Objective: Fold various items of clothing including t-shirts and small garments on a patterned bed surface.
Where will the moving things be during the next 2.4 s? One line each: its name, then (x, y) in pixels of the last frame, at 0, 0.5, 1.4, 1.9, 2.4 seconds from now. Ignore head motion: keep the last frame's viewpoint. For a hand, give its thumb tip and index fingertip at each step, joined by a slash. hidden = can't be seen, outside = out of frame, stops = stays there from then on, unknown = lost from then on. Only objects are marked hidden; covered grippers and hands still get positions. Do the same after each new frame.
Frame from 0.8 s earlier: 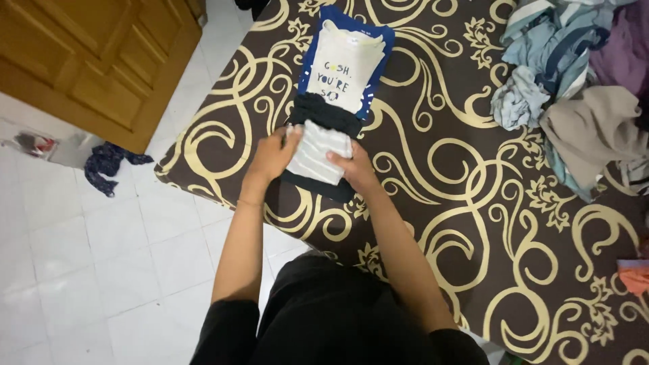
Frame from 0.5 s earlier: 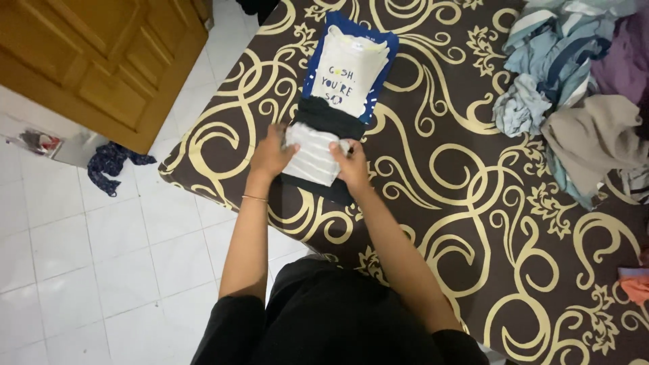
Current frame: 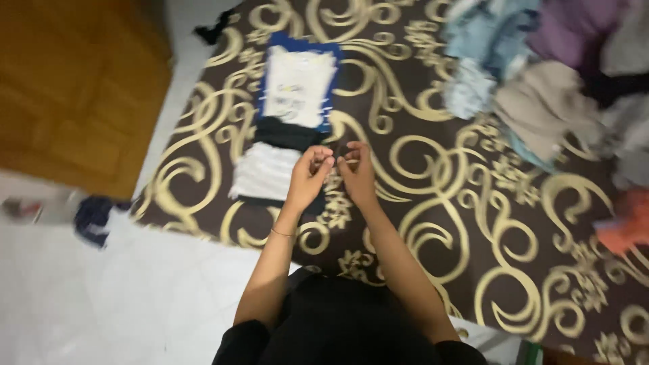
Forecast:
orange underwear with purple trim: (626, 225) (626, 225) (577, 221) (469, 179) (375, 143)
left hand: (331, 160)/(330, 156) (489, 187)/(492, 183) (607, 206)/(617, 186) (528, 138)/(523, 145) (417, 91)/(410, 73)
right hand: (340, 159)/(350, 145) (493, 190)/(497, 183) outside (620, 175)/(623, 172) (462, 153)/(462, 146)

